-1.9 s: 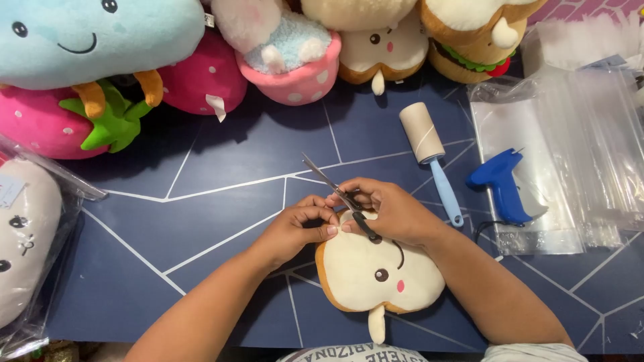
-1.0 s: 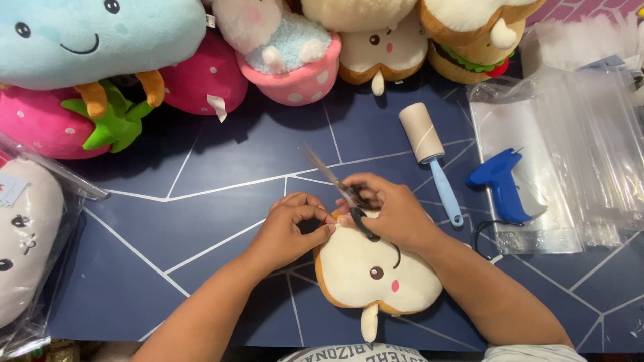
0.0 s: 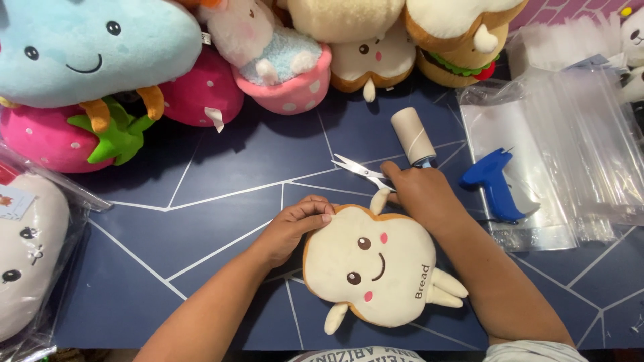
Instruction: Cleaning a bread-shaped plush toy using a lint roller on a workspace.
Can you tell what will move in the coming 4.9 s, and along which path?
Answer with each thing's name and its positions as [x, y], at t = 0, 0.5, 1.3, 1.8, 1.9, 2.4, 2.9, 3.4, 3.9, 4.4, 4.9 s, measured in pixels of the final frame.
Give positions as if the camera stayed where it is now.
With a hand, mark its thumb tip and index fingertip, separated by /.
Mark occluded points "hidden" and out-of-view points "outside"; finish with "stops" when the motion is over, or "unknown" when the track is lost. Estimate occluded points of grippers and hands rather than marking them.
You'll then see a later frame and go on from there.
bread-shaped plush toy: [369, 265] [371, 266] [378, 263] [378, 275] [378, 274] [375, 272] [372, 273] [375, 275] [378, 282] stops
left hand: [329, 216]/[333, 218] [335, 216]/[338, 218] [348, 209]/[352, 210] [352, 219]/[351, 216] [347, 221]/[344, 215] [347, 223]/[344, 219] [343, 225]/[343, 219] [348, 225]/[348, 221] [352, 229]/[353, 228] [347, 235]/[348, 229] [347, 234]/[348, 229]
right hand: [392, 199]/[389, 176] [395, 200]/[391, 180] [387, 176]/[383, 171] [357, 220]/[360, 219] [352, 220]/[358, 220] [356, 213]/[354, 218] [352, 217]/[354, 220] [354, 223]/[349, 219] [354, 230]/[351, 226] [353, 236]/[352, 231] [350, 235]/[350, 230]

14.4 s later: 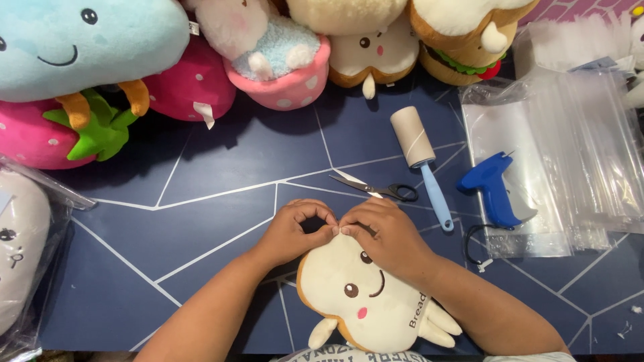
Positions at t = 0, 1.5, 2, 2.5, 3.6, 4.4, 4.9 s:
right hand: [340, 226]/[340, 229] [342, 243]/[341, 238] [340, 239]/[340, 233] [342, 236]/[343, 234] [342, 234]/[342, 233] [342, 229]/[344, 231] [338, 234]/[343, 230]

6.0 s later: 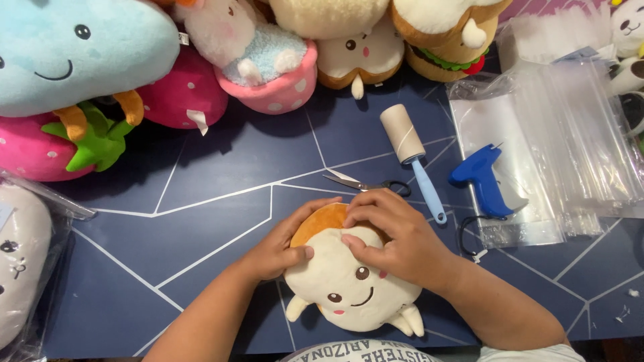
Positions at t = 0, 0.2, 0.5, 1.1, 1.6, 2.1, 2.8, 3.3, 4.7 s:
bread-shaped plush toy: [352, 269] [352, 278] [353, 278] [354, 279] [355, 281] [357, 280] [324, 204] [318, 191] [329, 201]
left hand: [314, 249]/[341, 193] [331, 251]/[337, 214] [330, 248]/[337, 215] [331, 245]/[338, 214] [331, 247]/[339, 215] [332, 245]/[338, 215] [276, 187]/[279, 153] [267, 165]/[268, 164] [289, 185]/[286, 153]
right hand: [346, 238]/[347, 226] [342, 235]/[343, 229] [345, 225]/[346, 228] [342, 217]/[339, 226] [340, 237]/[342, 231] [339, 226]/[339, 220] [416, 149]/[414, 145] [412, 186]/[420, 151] [426, 179]/[432, 160]

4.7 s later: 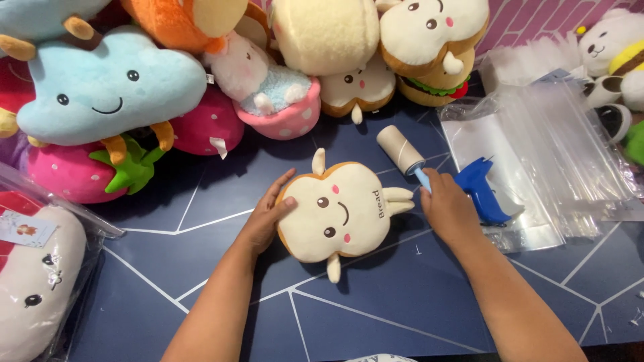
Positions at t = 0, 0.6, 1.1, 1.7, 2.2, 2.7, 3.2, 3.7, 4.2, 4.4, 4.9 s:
bread-shaped plush toy: [334, 212] [336, 208] [339, 208] [334, 204] [334, 203] stops
lint roller with blue handle: [412, 164] [364, 202] [375, 185] [370, 191] [378, 188] [349, 224] [370, 200] [384, 185] [355, 215] [385, 182] [383, 183]
left hand: [297, 197]/[294, 171] [313, 217]/[305, 174] [315, 216]/[305, 175] [310, 210]/[301, 174] [308, 207]/[302, 179] [298, 210]/[299, 179] [305, 206]/[297, 178] [303, 204]/[296, 177] [304, 204]/[294, 176] [306, 205]/[296, 176] [314, 222]/[293, 173]
right hand: [423, 190]/[426, 172] [388, 225]/[385, 208] [395, 211]/[398, 194] [385, 219]/[391, 201] [391, 217]/[402, 211] [367, 248]/[377, 243] [383, 226]/[399, 225] [395, 215]/[412, 219] [369, 242]/[384, 240] [393, 212]/[411, 214] [393, 213]/[409, 215]

